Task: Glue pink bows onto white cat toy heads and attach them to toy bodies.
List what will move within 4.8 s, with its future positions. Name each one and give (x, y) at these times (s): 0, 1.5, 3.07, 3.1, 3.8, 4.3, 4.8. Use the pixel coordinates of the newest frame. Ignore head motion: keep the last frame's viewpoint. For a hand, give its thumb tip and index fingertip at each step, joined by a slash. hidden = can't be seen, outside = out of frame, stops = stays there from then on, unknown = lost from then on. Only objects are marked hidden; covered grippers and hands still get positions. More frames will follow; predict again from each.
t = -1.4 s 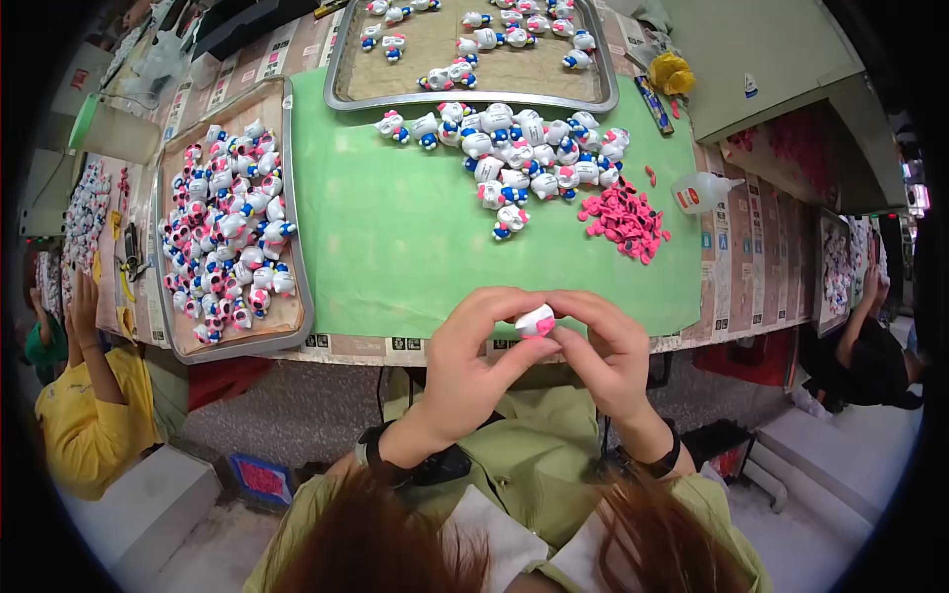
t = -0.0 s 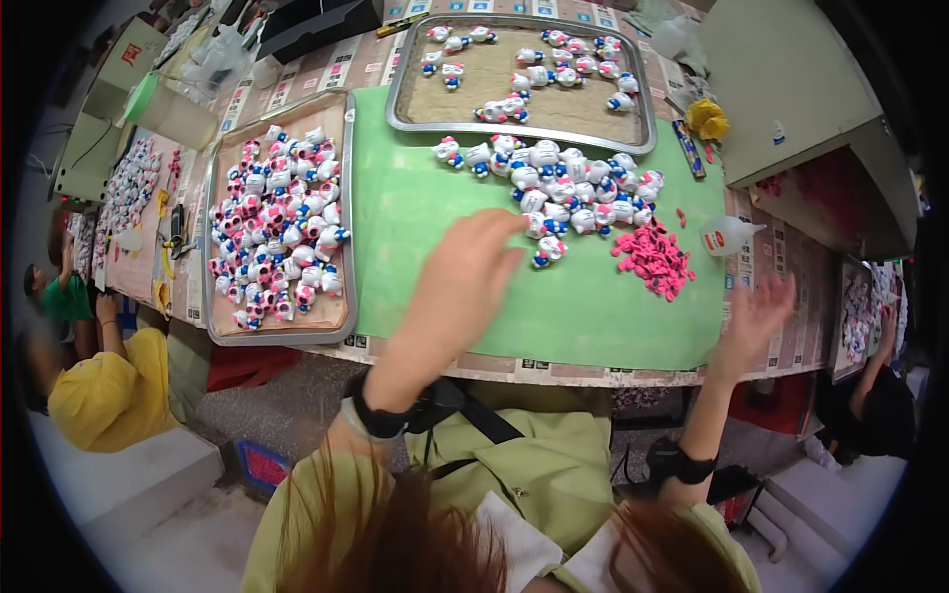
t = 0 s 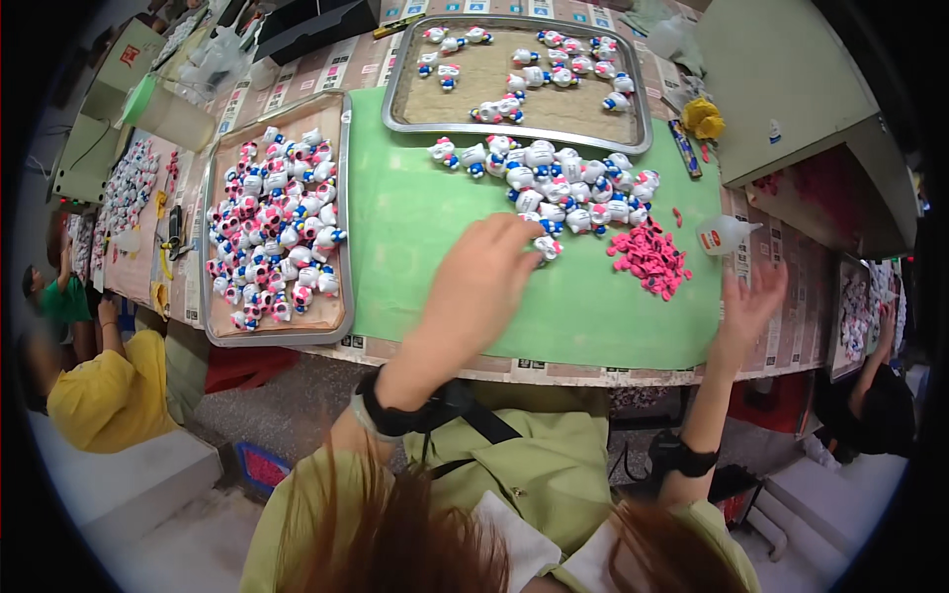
translucent glue bottle: (724, 234) (650, 368) (731, 244) (726, 243) stops
white cat toy: (546, 249) (545, 311) (534, 304) (533, 305) (571, 329) stops
small pink plastic piece: hidden hidden hidden hidden (630, 294) (577, 304) (572, 329)
left hand: (530, 261)/(529, 230) (554, 334)/(550, 291) (537, 326)/(534, 284) (536, 325)/(533, 283) (570, 352)/(574, 313) stops
right hand: (736, 275)/(776, 260) (611, 398)/(670, 349) (728, 252)/(745, 243) (725, 248)/(743, 238) (630, 307)/(625, 288) (583, 320)/(584, 305) (592, 340)/(590, 323)

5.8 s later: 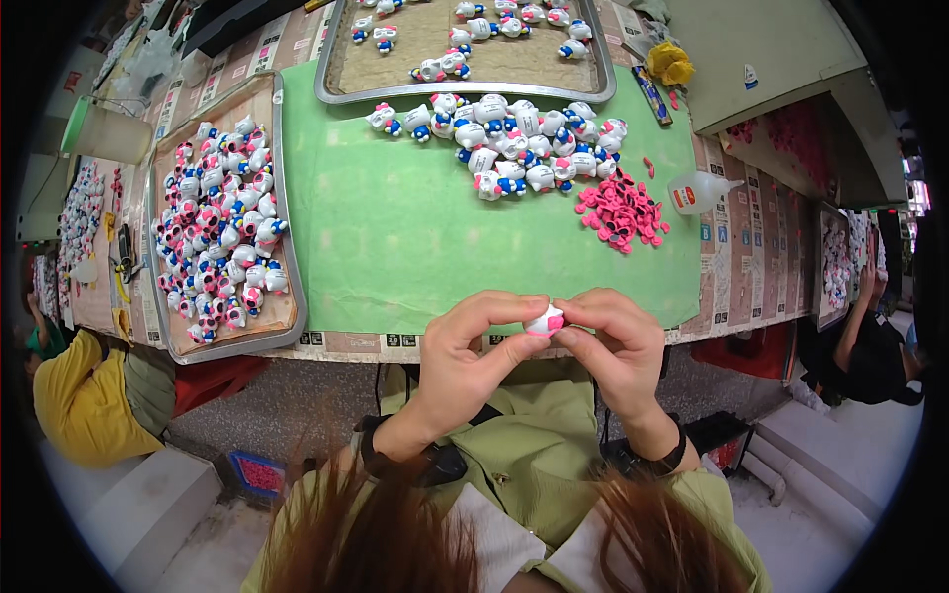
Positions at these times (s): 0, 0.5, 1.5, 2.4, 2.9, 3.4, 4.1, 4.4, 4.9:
translucent glue bottle: (700, 193) (700, 193) (700, 193) (714, 218) (732, 238) (732, 241) (662, 300) (614, 309) (642, 336)
white cat toy: (546, 320) (536, 307) (300, 199) (357, 158) hidden hidden hidden hidden hidden
white cat toy: hidden hidden hidden (369, 258) (369, 258) (369, 258) (437, 287) (494, 295) (521, 295)
small pink plastic piece: (550, 332) (538, 304) hidden hidden hidden hidden hidden hidden hidden
left hand: (538, 341)/(542, 312) (524, 309)/(540, 279) (536, 194)/(551, 135) (363, 191)/(369, 174) (278, 195)/(263, 148) (232, 168)/(212, 129) (416, 282)/(440, 253) (467, 278)/(495, 262) (518, 320)/(521, 268)
right hand: (561, 335)/(559, 308) (545, 332)/(549, 288) (719, 216)/(761, 196) (709, 215)/(716, 188) (724, 232)/(731, 206) (725, 239)/(732, 208) (651, 308)/(652, 250) (614, 333)/(617, 274) (630, 363)/(669, 304)

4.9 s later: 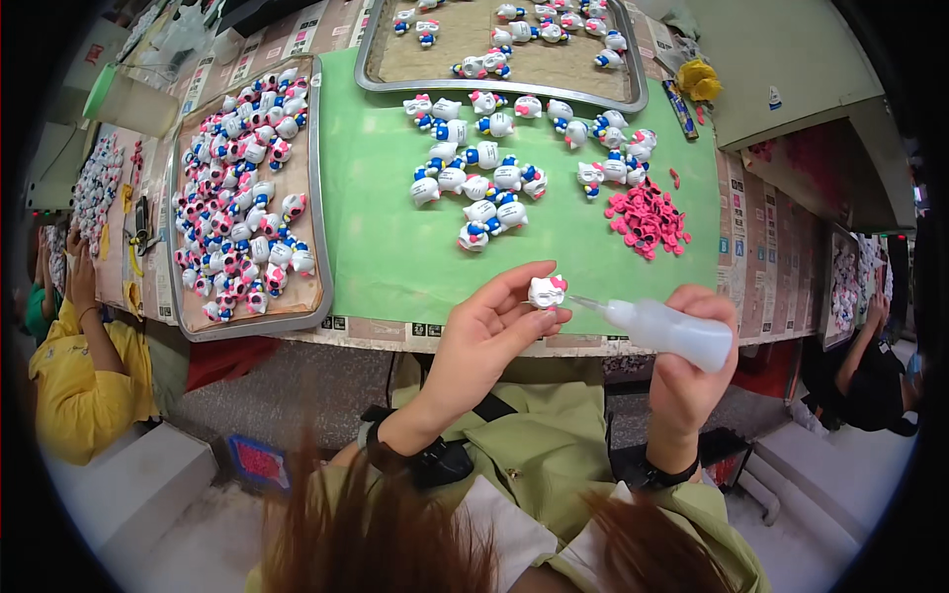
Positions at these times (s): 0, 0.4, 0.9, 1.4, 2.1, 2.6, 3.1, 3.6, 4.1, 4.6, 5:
translucent glue bottle: (670, 332) (663, 358) (657, 354) (670, 348) (728, 208) stops
white cat toy: (547, 292) (546, 297) (546, 301) (546, 302) (528, 293) (546, 299) (563, 308) (568, 316) (564, 308) (570, 322) (574, 344)
small pink plastic piece: hidden hidden hidden hidden hidden (655, 255) (620, 267) (577, 283) (563, 313) (571, 333) (574, 355)
left hand: (544, 316)/(549, 266) (547, 319)/(546, 272) (548, 323)/(548, 275) (548, 325)/(551, 277) (535, 313)/(533, 268) (551, 319)/(553, 277) (565, 331)/(571, 289) (568, 337)/(577, 293) (564, 332)/(567, 287) (566, 340)/(575, 299) (569, 358)/(577, 326)
right hand: (653, 360)/(690, 307) (626, 399)/(688, 338) (621, 390)/(678, 338) (633, 384)/(685, 334) (718, 218)/(739, 210) (659, 267)/(666, 248) (625, 282)/(620, 264) (591, 304)/(589, 281) (587, 333)/(585, 313) (582, 335)/(586, 303) (580, 353)/(588, 333)

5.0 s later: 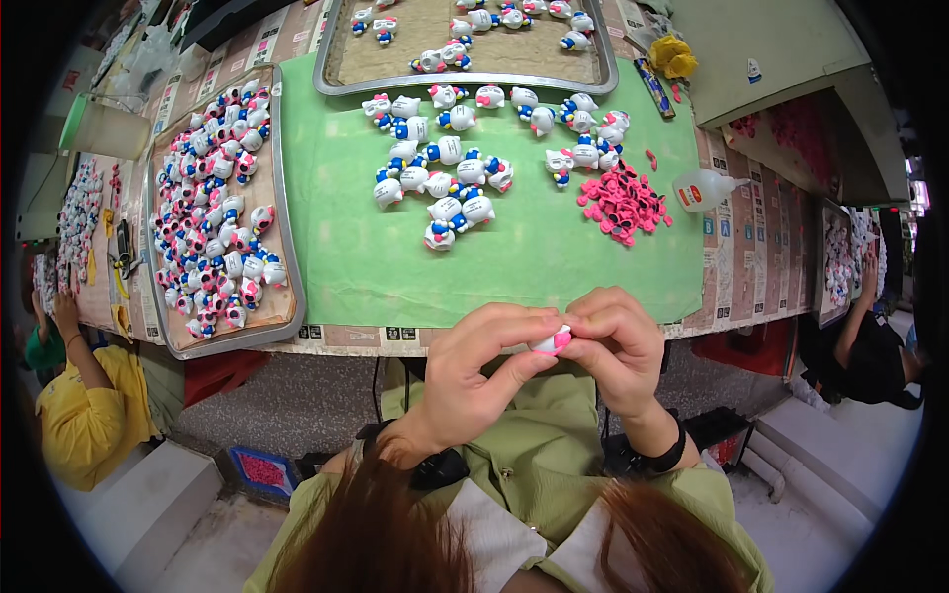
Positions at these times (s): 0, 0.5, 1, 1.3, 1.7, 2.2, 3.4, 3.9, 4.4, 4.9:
translucent glue bottle: (704, 188) (704, 188) (704, 188) (704, 188) (704, 188) (705, 188) (626, 340) (635, 340) (635, 339) (707, 200)
white cat toy: (552, 339) (534, 313) (529, 310) (528, 313) (368, 243) hidden hidden hidden hidden hidden
white cat toy: (439, 234) (439, 234) (439, 234) (439, 234) (439, 234) (447, 218) (515, 282) (513, 281) (509, 282) (496, 275)
small pink plastic piece: (552, 351) (540, 328) hidden hidden hidden hidden hidden hidden hidden hidden
left hand: (546, 356)/(552, 323) (530, 332)/(541, 288) (511, 305)/(541, 290) (512, 296)/(549, 295) (385, 248)/(376, 227) (445, 261)/(452, 229) (526, 309)/(512, 264) (522, 306)/(509, 262) (513, 308)/(503, 261) (503, 299)/(490, 253)
right hand: (559, 349)/(566, 328) (549, 334)/(557, 298) (539, 340)/(544, 301) (546, 331)/(546, 297) (595, 307)/(612, 269) (692, 184)/(714, 159) (589, 368)/(648, 316) (600, 365)/(657, 315) (597, 362)/(656, 315) (691, 203)/(724, 194)

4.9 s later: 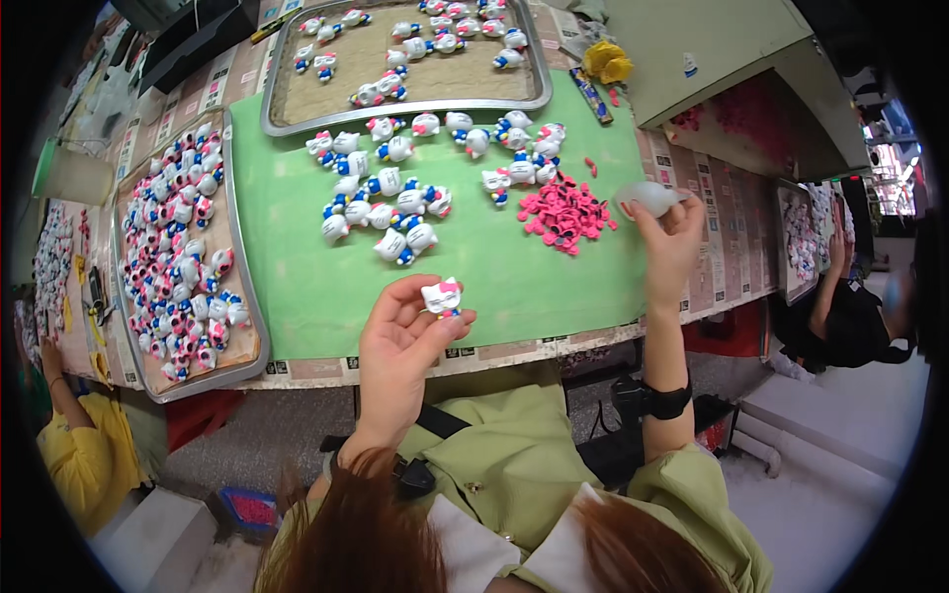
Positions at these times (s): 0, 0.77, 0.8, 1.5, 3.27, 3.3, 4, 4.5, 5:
white cat toy: (442, 298) (492, 321) (492, 321) (477, 313) (489, 334) (490, 335) (488, 338) (488, 340) (481, 322)
small pink plastic piece: hidden (494, 283) (494, 284) (479, 320) (495, 347) (495, 348) (494, 350) (495, 351) (487, 335)
left hand: (452, 320)/(435, 277) (497, 342)/(496, 302) (496, 343)/(495, 302) (477, 331)/(477, 292) (483, 355)/(484, 313) (482, 354)/(485, 316) (484, 355)/(484, 323) (484, 357)/(484, 325) (479, 345)/(474, 307)
right hand: (635, 205)/(669, 191) (515, 295)/(512, 283) (514, 295)/(511, 284) (513, 333)/(497, 308) (508, 354)/(503, 313) (509, 354)/(502, 313) (506, 353)/(499, 323) (506, 353)/(499, 323) (497, 346)/(491, 295)

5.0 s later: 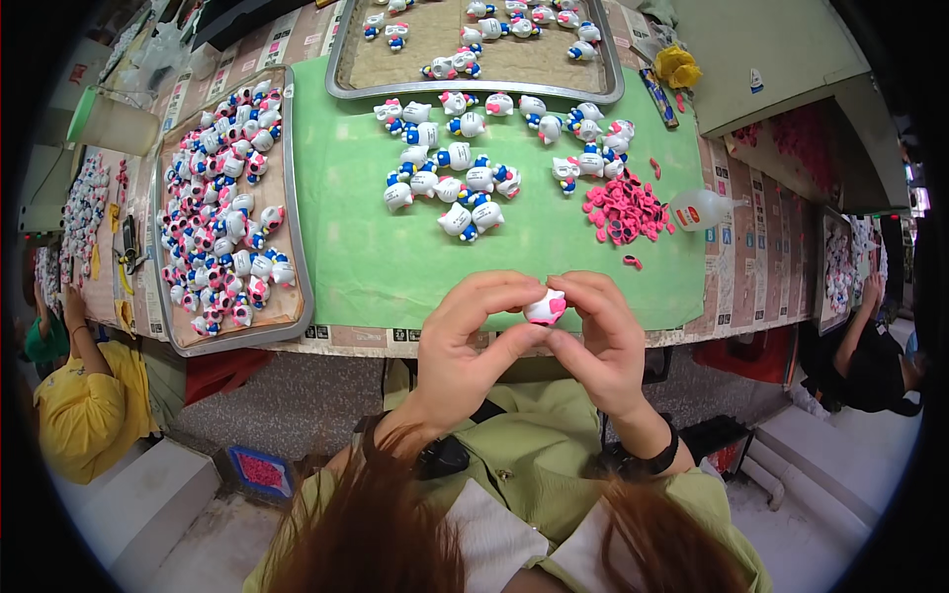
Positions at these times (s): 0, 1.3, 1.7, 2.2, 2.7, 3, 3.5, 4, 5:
translucent glue bottle: (700, 211) (700, 211) (700, 211) (700, 211) (692, 208) (698, 245) (625, 279) (636, 330) (645, 325)
white cat toy: (397, 194) (397, 194) (397, 194) (397, 194) (365, 203) (450, 274) (493, 257) (521, 272) (523, 277)
left hand: (536, 331)/(537, 291) (523, 308)/(545, 285) (527, 308)/(542, 283) (325, 211)/(316, 186) (347, 211)/(347, 189) (423, 256)/(446, 231) (497, 276)/(490, 229) (531, 299)/(526, 251) (526, 299)/(525, 252)
right hand: (552, 334)/(555, 281) (533, 345)/(549, 295) (532, 342)/(548, 293) (691, 277)/(727, 255) (659, 206)/(686, 183) (674, 250)/(662, 208) (607, 305)/(623, 259) (601, 362)/(661, 310) (610, 354)/(664, 305)

